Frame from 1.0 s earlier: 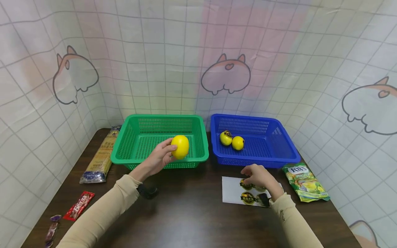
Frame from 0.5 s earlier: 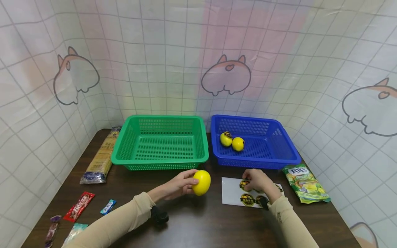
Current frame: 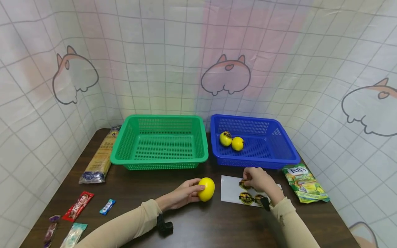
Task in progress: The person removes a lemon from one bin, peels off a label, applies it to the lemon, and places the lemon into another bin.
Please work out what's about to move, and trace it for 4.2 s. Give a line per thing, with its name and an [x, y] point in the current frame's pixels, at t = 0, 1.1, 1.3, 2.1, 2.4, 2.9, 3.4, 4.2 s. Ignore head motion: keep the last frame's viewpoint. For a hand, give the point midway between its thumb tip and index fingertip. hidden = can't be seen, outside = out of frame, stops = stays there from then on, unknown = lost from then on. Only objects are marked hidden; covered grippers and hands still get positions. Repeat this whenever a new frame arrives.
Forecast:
large yellow lemon: [206, 189] [210, 188] [209, 188] [208, 185] [211, 186] [219, 172] [232, 132] [227, 140]
round black and gold sticker: [244, 184] [212, 189] [211, 188] [209, 184] [212, 183] [219, 170] [233, 129] [226, 135]
left hand: [206, 182] [208, 178] [209, 179] [206, 175] [208, 178] [207, 172] [218, 161] [220, 155]
right hand: [243, 180] [210, 178] [210, 177] [211, 175] [209, 177] [215, 165] [229, 127] [223, 136]

